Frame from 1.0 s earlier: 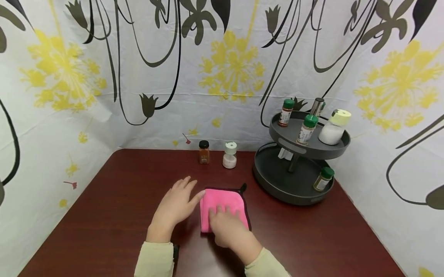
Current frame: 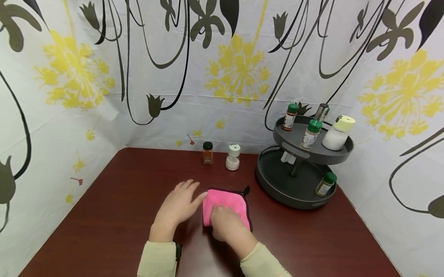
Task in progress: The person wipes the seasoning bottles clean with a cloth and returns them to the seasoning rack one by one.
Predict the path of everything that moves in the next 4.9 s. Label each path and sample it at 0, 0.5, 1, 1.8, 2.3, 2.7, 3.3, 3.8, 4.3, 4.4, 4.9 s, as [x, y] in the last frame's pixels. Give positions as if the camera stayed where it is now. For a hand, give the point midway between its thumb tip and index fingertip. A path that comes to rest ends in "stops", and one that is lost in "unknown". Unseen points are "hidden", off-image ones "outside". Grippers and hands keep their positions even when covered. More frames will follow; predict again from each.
pink cloth with black trim: [226, 202] [226, 202] [225, 200] [222, 200] [232, 198] [249, 189] [263, 183] [269, 185] stops
left hand: [206, 189] [206, 191] [208, 191] [209, 191] [203, 183] [206, 181] [207, 169] [211, 161] [210, 149] stops
right hand: [218, 217] [222, 225] [225, 226] [227, 221] [238, 190] [262, 179] [277, 177] [282, 177] [284, 178] stops

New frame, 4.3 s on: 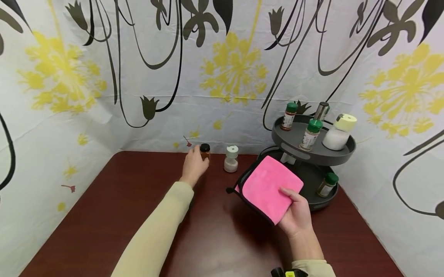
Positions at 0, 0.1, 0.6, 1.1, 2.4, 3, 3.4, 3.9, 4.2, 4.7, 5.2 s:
pink cloth with black trim: [269, 189] [271, 189] [270, 191] [268, 191] [245, 185] [223, 174] [228, 174] [220, 181] [227, 176] [224, 180] [220, 177]
orange spice jar with black lid: [205, 153] [205, 152] [206, 153] [204, 157] [211, 186] [213, 193] [218, 194] [215, 199] [221, 197] [215, 196] [215, 196]
left hand: [207, 151] [208, 148] [209, 150] [209, 156] [215, 181] [224, 189] [228, 191] [223, 198] [229, 198] [222, 195] [222, 198]
right hand: [284, 181] [285, 182] [285, 183] [282, 183] [258, 172] [224, 183] [227, 179] [221, 182] [218, 178] [228, 184] [214, 178]

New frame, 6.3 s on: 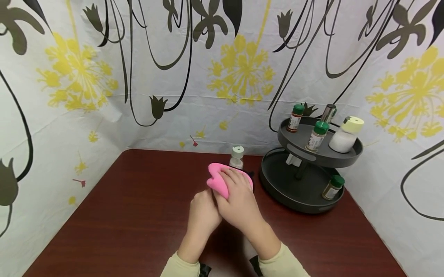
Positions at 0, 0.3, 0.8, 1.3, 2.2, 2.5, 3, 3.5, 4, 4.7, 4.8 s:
pink cloth with black trim: [219, 179] [230, 172] [227, 179] [221, 180] [235, 176] [226, 182] [228, 177] [238, 177] [224, 183] [236, 187] [235, 191]
left hand: [223, 200] [230, 191] [227, 196] [225, 198] [234, 191] [226, 196] [229, 198] [231, 190] [225, 195] [231, 184] [230, 183]
right hand: [218, 181] [220, 176] [228, 179] [222, 180] [225, 177] [226, 182] [220, 180] [233, 174] [225, 182] [243, 176] [241, 177]

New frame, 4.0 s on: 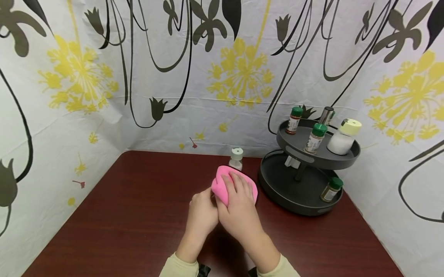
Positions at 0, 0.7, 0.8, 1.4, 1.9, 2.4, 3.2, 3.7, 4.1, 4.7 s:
pink cloth with black trim: [223, 185] [235, 189] [234, 192] [228, 209] [242, 183] [234, 197] [237, 193] [235, 193] [228, 209] [234, 199]
orange spice jar with black lid: [223, 190] [223, 187] [223, 186] [224, 184] [228, 185] [225, 182] [226, 183] [224, 182] [221, 179] [225, 181]
left hand: [224, 196] [230, 186] [229, 185] [229, 182] [233, 184] [231, 181] stops
right hand: [224, 184] [241, 177] [240, 179] [237, 185] [248, 171] [240, 183] [242, 175] [241, 178] [234, 187] [240, 177]

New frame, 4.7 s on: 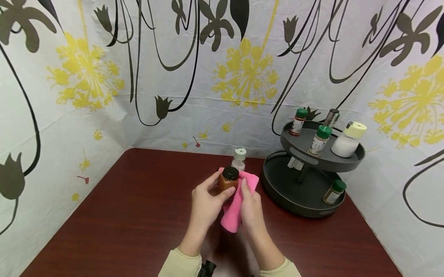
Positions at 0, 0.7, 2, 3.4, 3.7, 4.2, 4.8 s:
pink cloth with black trim: [237, 199] [241, 197] [237, 201] [232, 208] [241, 186] [234, 200] [242, 182]
right hand: [243, 177] [248, 181] [244, 184] [239, 187] [248, 170] [240, 181] [248, 168]

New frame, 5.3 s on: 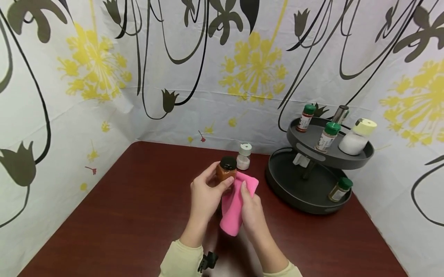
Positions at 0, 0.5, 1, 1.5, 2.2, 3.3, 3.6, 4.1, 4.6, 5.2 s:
pink cloth with black trim: [236, 202] [236, 199] [245, 176] [232, 205] [236, 199] [233, 203] [246, 183] [239, 202] [252, 184] [244, 203]
orange spice jar with black lid: [226, 171] [212, 176] [230, 176] [227, 173] [227, 174] [228, 173] [233, 178] [232, 176] [239, 183] [238, 182]
left hand: [233, 169] [216, 166] [238, 174] [234, 172] [234, 173] [235, 171] [240, 176] [239, 175] [246, 182] [242, 180]
right hand: [242, 182] [243, 181] [251, 165] [238, 181] [241, 182] [240, 179] [251, 166] [246, 182] [258, 172] [251, 182]

